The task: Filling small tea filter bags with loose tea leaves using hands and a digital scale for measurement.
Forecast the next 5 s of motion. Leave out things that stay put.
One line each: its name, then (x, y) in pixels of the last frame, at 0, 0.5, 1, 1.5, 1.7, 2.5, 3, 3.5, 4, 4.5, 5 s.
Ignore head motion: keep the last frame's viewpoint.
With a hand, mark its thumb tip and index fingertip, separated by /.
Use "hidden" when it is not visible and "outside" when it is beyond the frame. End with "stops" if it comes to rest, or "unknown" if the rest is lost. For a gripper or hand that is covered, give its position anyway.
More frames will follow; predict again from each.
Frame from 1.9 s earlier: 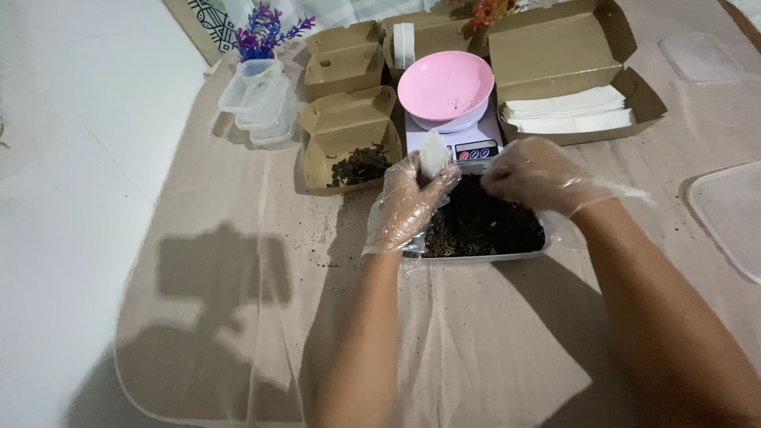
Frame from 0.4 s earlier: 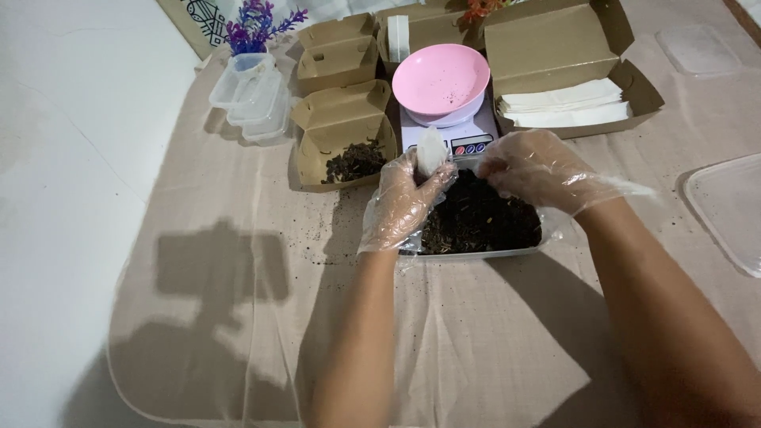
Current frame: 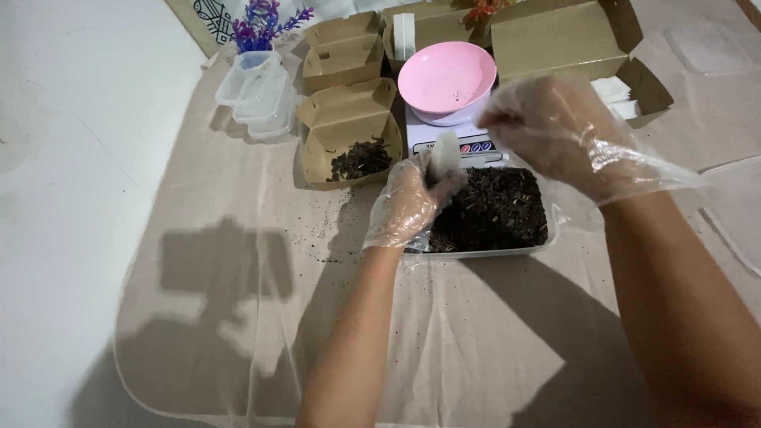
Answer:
small white tea filter bag: (445, 155) (440, 157) (436, 160) (430, 145) (432, 142) (427, 145) (421, 142) (424, 143) (424, 142) (425, 142) (433, 147)
left hand: (467, 175)/(458, 166) (438, 180)/(437, 179) (453, 174)/(445, 177) (458, 160)/(443, 159) (454, 158)/(439, 158) (452, 161)/(442, 157) (452, 157)/(441, 151) (454, 157)/(443, 153) (452, 160)/(438, 153) (455, 158)/(444, 156) (460, 164)/(447, 163)
right hand: (482, 126)/(478, 131) (348, 115)/(347, 129) (413, 112)/(416, 126) (451, 218)/(454, 195) (468, 197)/(476, 187) (465, 197)/(466, 192) (433, 243)/(437, 227) (470, 193)/(466, 189) (452, 195)/(452, 195) (464, 198)/(471, 194) (461, 151)/(480, 164)

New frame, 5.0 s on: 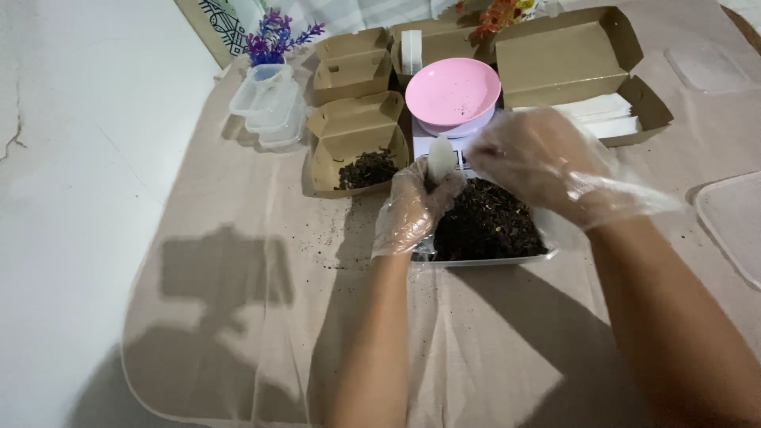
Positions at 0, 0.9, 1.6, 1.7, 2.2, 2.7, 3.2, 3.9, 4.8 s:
small white tea filter bag: (441, 160) (438, 158) (435, 156) (436, 156) (438, 158) (441, 159) (448, 165) (453, 170) (457, 171)
left hand: (468, 177)/(455, 176) (464, 171)/(448, 168) (460, 166)/(446, 172) (460, 167)/(446, 173) (461, 168)/(447, 172) (466, 170)/(452, 174) (476, 176)/(452, 171) (481, 183)/(464, 176) (486, 189)/(468, 176)
right hand: (469, 165)/(487, 178) (493, 165)/(513, 187) (489, 211)/(490, 202) (489, 211)/(488, 203) (480, 219)/(482, 213) (468, 232)/(480, 219) (479, 222)/(485, 225) (479, 148)/(484, 147) (474, 147)/(481, 148)

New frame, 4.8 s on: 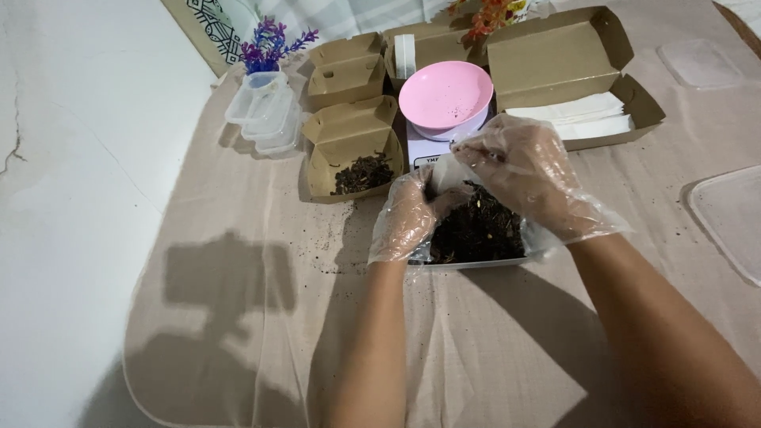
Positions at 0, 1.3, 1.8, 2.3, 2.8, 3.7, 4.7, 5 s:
small white tea filter bag: (447, 174) (439, 166) (439, 169) (440, 169) (444, 173) (458, 177) (485, 188) (477, 85)
left hand: (477, 191)/(459, 178) (457, 179)/(444, 175) (459, 181)/(443, 177) (468, 184)/(454, 181) (466, 185)/(449, 187) (471, 203)/(456, 185) (458, 189)/(444, 169) (456, 192)/(449, 173)
right hand: (462, 150)/(469, 151) (458, 224)/(468, 212) (475, 218)/(482, 220) (455, 155)/(468, 160) (439, 143)/(456, 144) (455, 184)/(465, 172) (488, 175)/(486, 179) (496, 75)/(492, 93)

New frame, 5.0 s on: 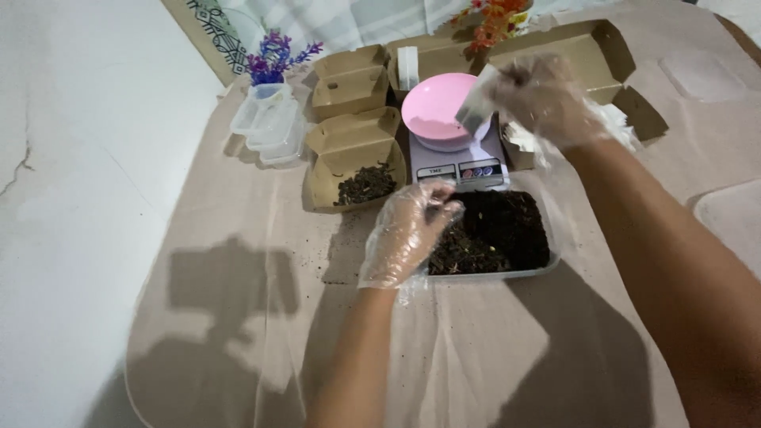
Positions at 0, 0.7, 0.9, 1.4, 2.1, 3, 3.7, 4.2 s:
small white tea filter bag: (478, 101) (482, 92) (494, 94) (494, 94) (488, 91) (470, 166) (447, 72) (401, 47)
left hand: (458, 206)/(451, 188) (457, 206)/(457, 188) (465, 187)/(465, 177) (461, 188)/(461, 180) (462, 186)/(461, 177) (484, 202)/(453, 164) (480, 200)/(467, 169) (471, 196)/(469, 179)
right hand: (496, 91)/(493, 108) (505, 81)/(504, 69) (488, 183)/(489, 176) (458, 251)/(459, 241) (495, 87)/(513, 91) (472, 151)/(476, 155) (470, 78)/(467, 80) (417, 34)/(428, 50)

